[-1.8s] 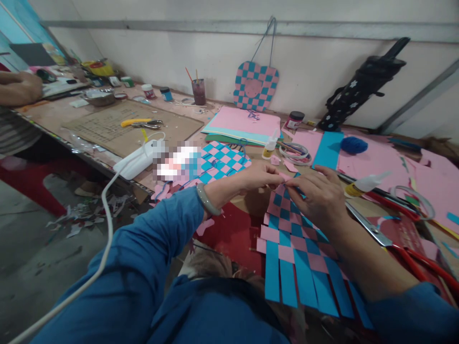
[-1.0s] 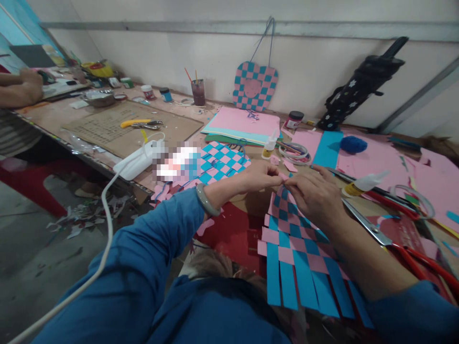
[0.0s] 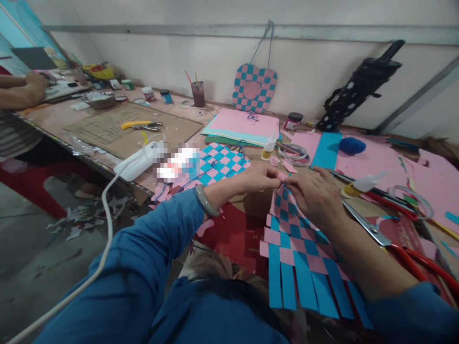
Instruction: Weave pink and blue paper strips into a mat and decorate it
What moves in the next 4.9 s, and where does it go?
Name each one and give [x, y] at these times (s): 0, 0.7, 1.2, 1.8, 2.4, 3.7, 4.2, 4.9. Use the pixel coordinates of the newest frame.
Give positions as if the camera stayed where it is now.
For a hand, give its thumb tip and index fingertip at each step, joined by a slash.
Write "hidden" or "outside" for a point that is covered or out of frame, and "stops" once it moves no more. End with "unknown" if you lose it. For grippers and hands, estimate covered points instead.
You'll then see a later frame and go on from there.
left hand: [282, 186]/[282, 190] [280, 182]/[283, 184] [281, 183]/[281, 188] [282, 178]/[281, 182] [286, 171]/[281, 175] [290, 183]/[288, 191] [284, 183]/[290, 186] [282, 184]/[290, 185]
right hand: [288, 184]/[287, 183] [288, 185]/[283, 182] [287, 184]/[288, 189] [289, 182]/[298, 188] [291, 184]/[292, 182] [293, 190]/[298, 201] [296, 190]/[299, 200] [295, 189]/[297, 198]

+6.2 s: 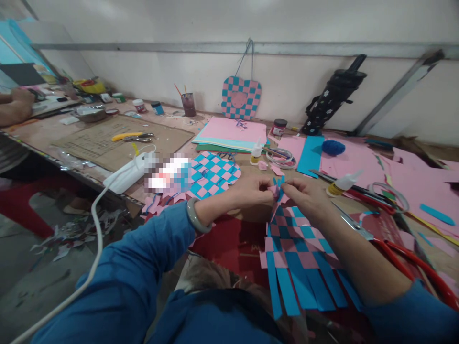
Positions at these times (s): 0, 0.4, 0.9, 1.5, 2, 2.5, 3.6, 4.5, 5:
pink and blue woven paper mat: [305, 247] [300, 247] [298, 240] [294, 247] [291, 251] [291, 255] [289, 255] [285, 252] [283, 252]
left hand: [273, 195]/[269, 198] [281, 193]/[270, 190] [268, 192]/[267, 184] [270, 185]/[269, 184] [271, 188]/[270, 186] [272, 192]/[264, 198] [279, 198]/[261, 200] [272, 198]/[260, 200] [272, 195]/[258, 199]
right hand: [278, 186]/[281, 193] [276, 187]/[275, 194] [283, 182]/[283, 167] [277, 192]/[279, 192] [278, 194]/[281, 198] [277, 197]/[279, 200] [278, 190]/[288, 200] [277, 197]/[270, 179] [276, 198]/[271, 195]

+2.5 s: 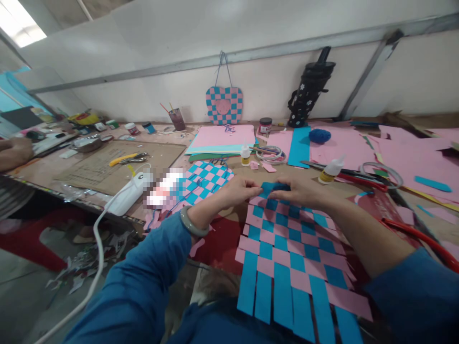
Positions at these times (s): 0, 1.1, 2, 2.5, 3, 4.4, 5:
pink and blue woven paper mat: [290, 248] [289, 249] [285, 247] [283, 247] [286, 238] stops
left hand: [263, 190]/[257, 197] [270, 194]/[255, 199] [264, 195]/[253, 199] [264, 193]/[252, 199] [260, 184]/[248, 194] [256, 195]/[260, 196] [257, 194]/[259, 197]
right hand: [269, 194]/[273, 196] [269, 187]/[280, 195] [270, 194]/[261, 178] [269, 195]/[265, 192] [278, 184]/[272, 173] [272, 191]/[263, 190] [283, 183]/[274, 178]

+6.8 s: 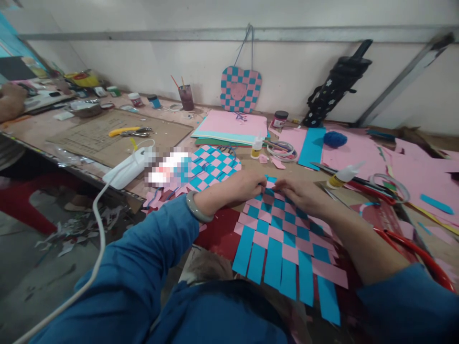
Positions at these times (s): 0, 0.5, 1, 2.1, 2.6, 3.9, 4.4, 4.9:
pink and blue woven paper mat: [288, 235] [287, 235] [284, 228] [285, 229] [285, 231] [278, 204] [275, 207] [274, 208]
left hand: [260, 186]/[264, 189] [260, 186]/[265, 188] [253, 174]/[260, 170] [260, 179]/[271, 168] [265, 181]/[275, 168] [255, 168]/[260, 158] [251, 169]/[255, 161] [251, 169]/[254, 161]
right hand: [282, 187]/[274, 186] [283, 186]/[275, 183] [297, 182]/[292, 179] [284, 179]/[281, 179] [277, 184]/[274, 181] [301, 166]/[297, 159] [293, 178]/[287, 179] [281, 182]/[279, 185]

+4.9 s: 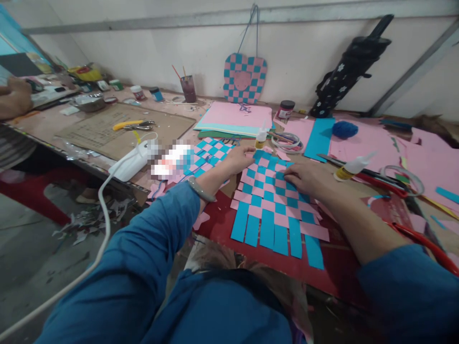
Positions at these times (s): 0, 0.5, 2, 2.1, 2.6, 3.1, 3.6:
pink and blue woven paper mat: [278, 201] [277, 202] [276, 204] [275, 203] [276, 204] [280, 185] [296, 169]
left hand: [254, 161]/[257, 153] [254, 161]/[257, 153] [254, 161]/[257, 153] [254, 161]/[257, 153] [254, 161]/[259, 153] [261, 142]/[263, 125] [275, 142]/[273, 143]
right hand: [285, 174]/[283, 177] [285, 174]/[280, 175] [273, 195]/[262, 198] [270, 196]/[261, 200] [269, 191]/[261, 194] [314, 158]/[326, 136] [347, 132]/[360, 115]

